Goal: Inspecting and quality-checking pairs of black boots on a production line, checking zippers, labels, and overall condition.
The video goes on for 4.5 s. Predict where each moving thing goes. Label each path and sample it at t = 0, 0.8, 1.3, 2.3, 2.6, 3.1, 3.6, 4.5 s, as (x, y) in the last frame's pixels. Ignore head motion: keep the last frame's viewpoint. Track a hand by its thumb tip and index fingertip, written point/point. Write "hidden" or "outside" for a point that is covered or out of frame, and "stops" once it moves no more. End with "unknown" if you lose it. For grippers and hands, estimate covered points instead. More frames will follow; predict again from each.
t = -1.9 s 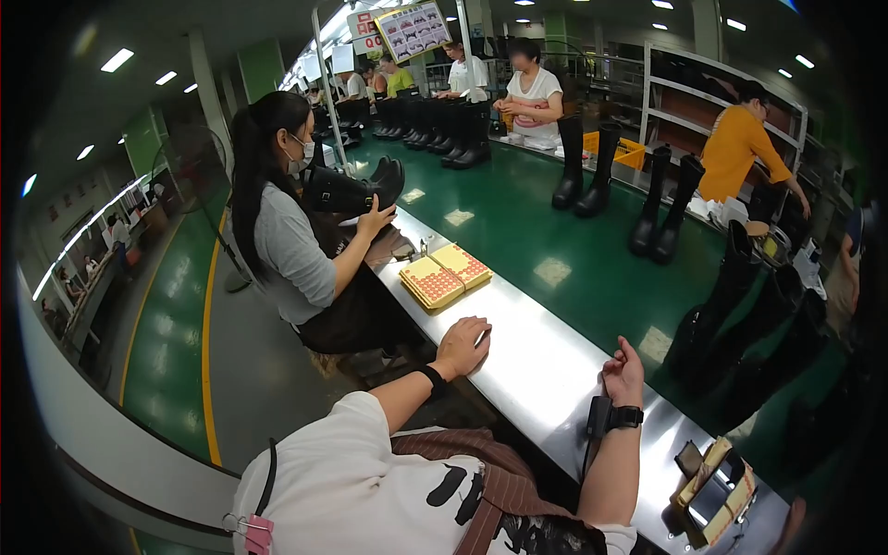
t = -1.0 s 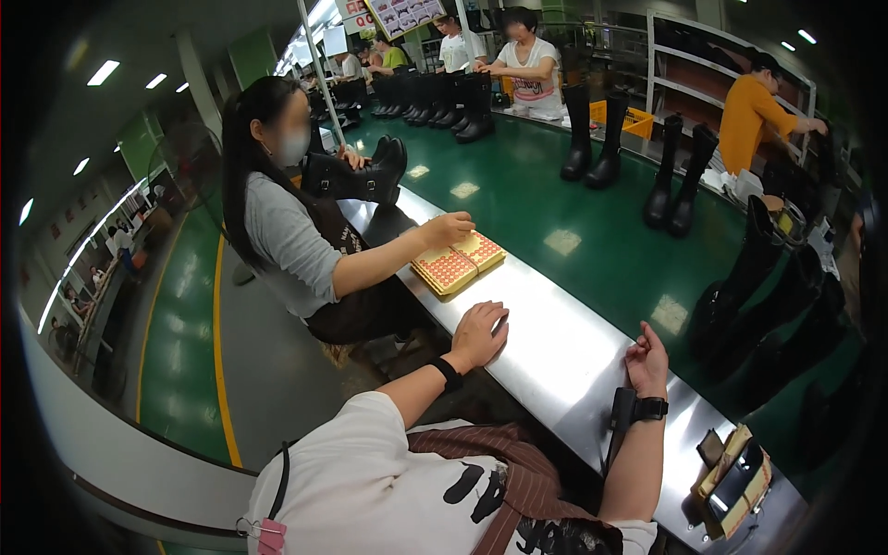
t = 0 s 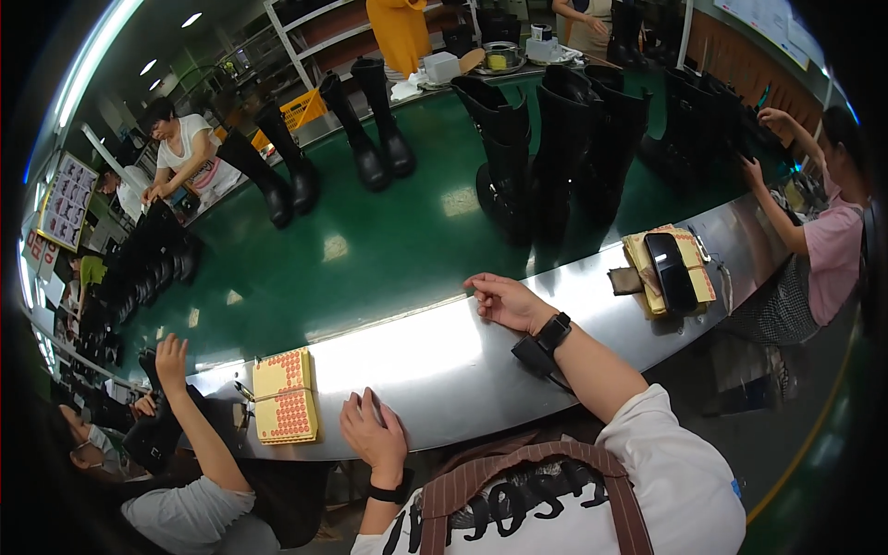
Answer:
tall black quilted boot: (505, 160) (497, 157) (454, 297) (356, 337) (366, 325) (381, 403) (366, 329) (390, 325)
tall black quilted boot: (559, 153) (546, 127) (515, 221) (597, 234) (591, 255) stops
left hand: (382, 409)/(366, 393) (390, 408)/(372, 392) (509, 369)/(444, 302) (354, 393)/(215, 375) (384, 380)/(349, 354) (361, 547)/(387, 523) (302, 341)/(220, 332) (439, 391)/(421, 372)
right hand: (477, 282)/(468, 286) (502, 168)/(532, 174) (481, 389)/(496, 330) (564, 351)/(562, 318) (441, 329)/(431, 265) (437, 304)/(437, 314) (424, 314)/(418, 302) (444, 369)/(456, 389)

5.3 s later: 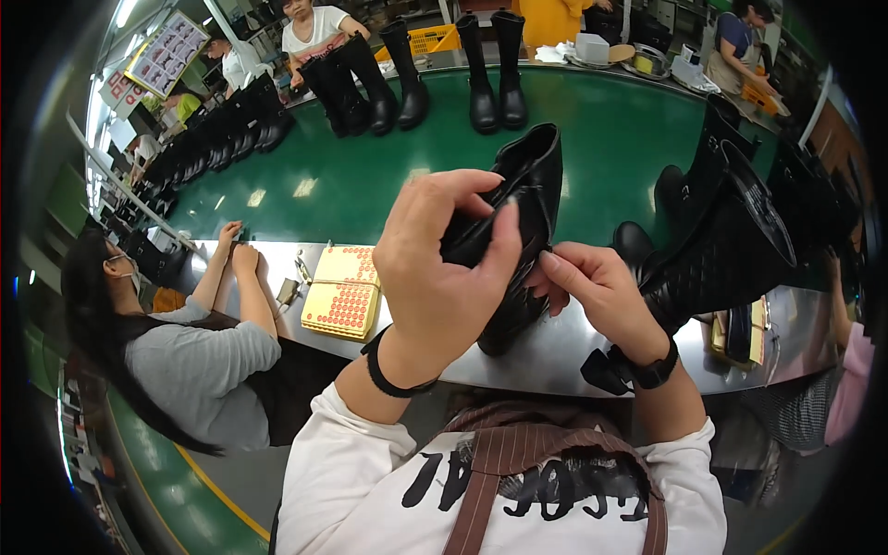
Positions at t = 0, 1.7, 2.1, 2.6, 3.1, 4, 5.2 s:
tall black quilted boot: (516, 243) (447, 234) stops
tall black quilted boot: (708, 257) (706, 296) (695, 281) (681, 256) (704, 265) (669, 246) (672, 252)
left hand: (494, 205)/(478, 155) (597, 336)/(592, 264) (668, 300)/(641, 199) (637, 174)/(650, 179) (663, 236)/(674, 238) (624, 251)/(626, 251) (643, 249)/(643, 249)
right hand: (548, 257)/(534, 284) (727, 402)/(750, 390) (704, 398)/(733, 371) (757, 293)/(766, 268) (754, 281)/(752, 248) (761, 234)/(757, 227) (811, 290)/(816, 291)

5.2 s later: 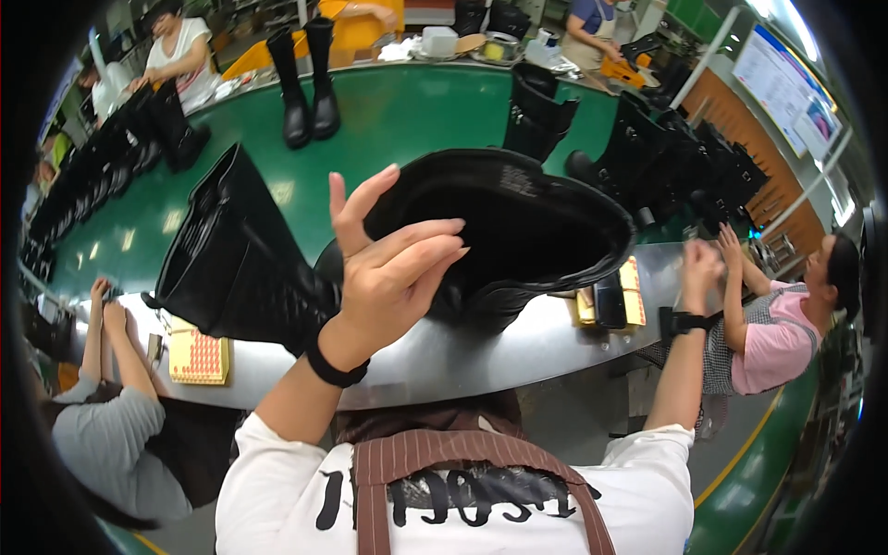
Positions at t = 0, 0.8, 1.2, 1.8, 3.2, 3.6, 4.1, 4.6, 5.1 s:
tall black quilted boot: (499, 243) (491, 244) (491, 239) (507, 229) (528, 236) (520, 241) (507, 249) (497, 252) (535, 251)
small metal thread snips: hidden (458, 168) (463, 162) (672, 262) hidden hidden hidden hidden hidden
left hand: (454, 249)/(452, 250) (461, 248)/(459, 249) (462, 251)/(460, 252) (468, 253)/(471, 248) (463, 324)/(460, 332) (469, 293)/(473, 324) (493, 253)/(500, 294) (514, 277)/(513, 310) (504, 254)/(516, 311)
right hand: (691, 244)/(697, 244) (513, 170)/(519, 142) (508, 166)/(516, 144) (672, 267)/(682, 267) (481, 335)/(482, 305) (481, 328)/(485, 302) (506, 335)/(534, 261) (548, 255)/(536, 214) (468, 342)/(471, 311)

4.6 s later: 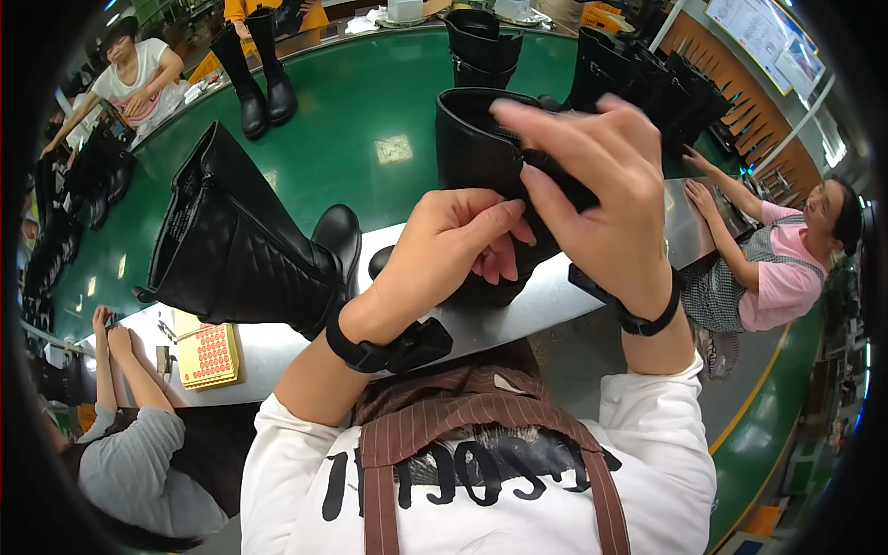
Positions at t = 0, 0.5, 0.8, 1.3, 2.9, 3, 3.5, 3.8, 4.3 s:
tall black quilted boot: (250, 250) (250, 250) (250, 250) (261, 258) (373, 310) (552, 298) (461, 195) (334, 155) (338, 155)
tall black quilted boot: (499, 187) (542, 169) (467, 208) (468, 234) (492, 308) (478, 172) (567, 152) (451, 133) (439, 129)
left hand: (520, 210)/(524, 246) (510, 179)/(530, 240) (382, 370)/(359, 358) (353, 294)/(342, 272) (398, 311)/(391, 259) (376, 269)/(364, 217) (348, 253)/(392, 240) (325, 265)/(360, 244) (325, 269)/(346, 243)
right hand: (552, 186)/(534, 143) (477, 293)/(476, 262) (483, 302)/(480, 257) (458, 285)/(452, 263) (479, 223)/(448, 219) (537, 227)/(506, 215) (523, 252)/(477, 245) (530, 247)/(488, 234) (521, 240)/(487, 226)

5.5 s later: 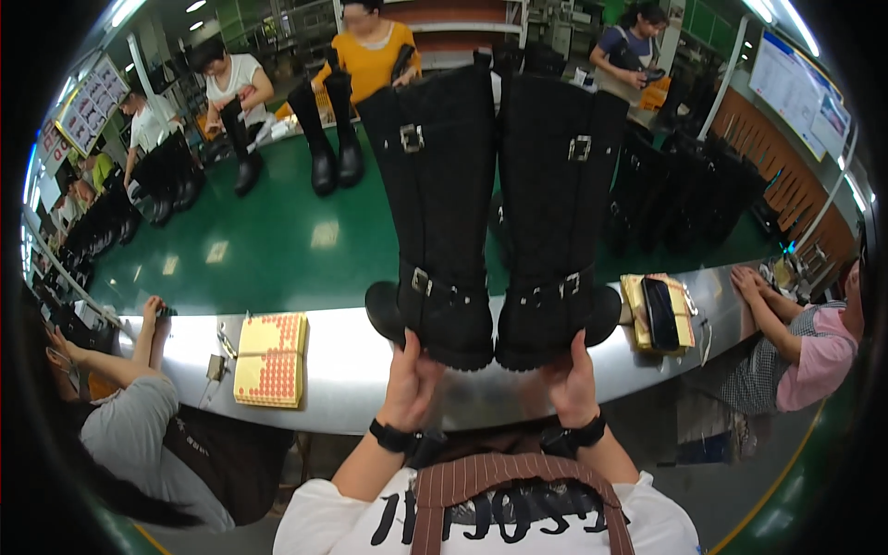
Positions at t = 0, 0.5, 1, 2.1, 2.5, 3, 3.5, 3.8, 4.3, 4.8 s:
tall black quilted boot: (437, 229) (406, 266) (376, 277) (377, 248) (424, 277) (464, 274) (467, 277) (472, 273) (376, 289) (339, 277)
tall black quilted boot: (552, 229) (534, 291) (534, 291) (534, 291) (534, 291) (534, 291) (534, 291) (534, 291) (480, 293) (377, 256)
small round red sticker: hidden hidden hidden hidden hidden (504, 188) (485, 179) (485, 179) (307, 278) hidden
left hand: (407, 330)/(417, 305) (394, 325)/(429, 316) (415, 338)/(440, 336) (416, 327)/(447, 323) (409, 327)/(443, 322) (413, 320)/(457, 311) (413, 320)/(455, 311) (389, 318)/(383, 309) (449, 374)/(392, 327) (352, 287)/(334, 280)
right hand: (584, 329)/(557, 314) (534, 327)/(540, 301) (674, 301)/(675, 301) (685, 303)/(684, 307) (698, 280)/(700, 280) (534, 191)/(522, 192) (566, 222)/(545, 203) (538, 356)/(545, 303) (461, 390)/(488, 323) (507, 334)/(507, 298)

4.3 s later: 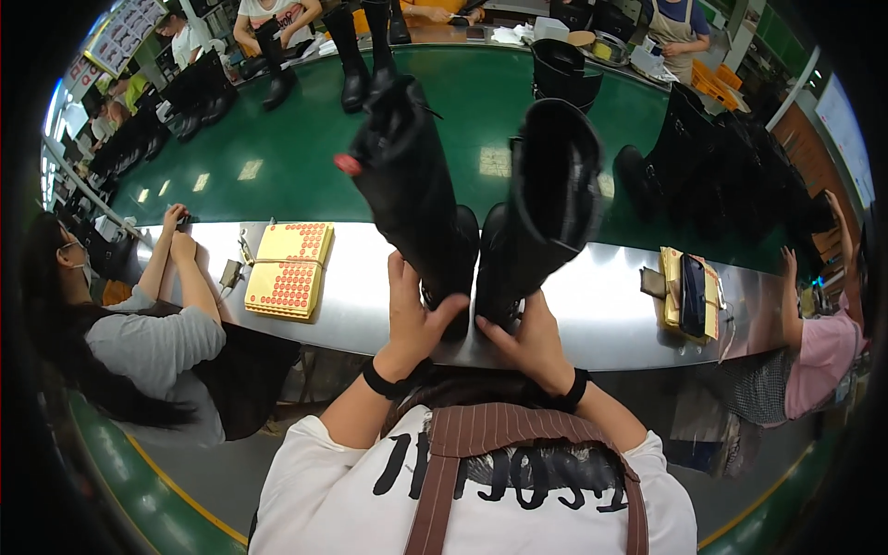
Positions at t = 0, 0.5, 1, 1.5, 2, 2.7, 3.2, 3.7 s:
tall black quilted boot: (416, 201) (377, 184) (435, 51) (400, 46) stops
tall black quilted boot: (534, 215) (425, 162) (463, 46) (451, 50) stops
left hand: (478, 304)/(427, 243) (391, 195)/(372, 187) (449, 56)/(434, 54) (439, 72)/(422, 74) (508, 236)/(509, 241) (494, 262)/(496, 271) stops
right hand: (485, 325)/(527, 260) (545, 275)/(551, 237) (598, 249)/(597, 243) (581, 255)/(579, 251) (575, 252)/(573, 248) (698, 139)/(711, 115) (664, 191)/(674, 171) (583, 224)/(577, 223)

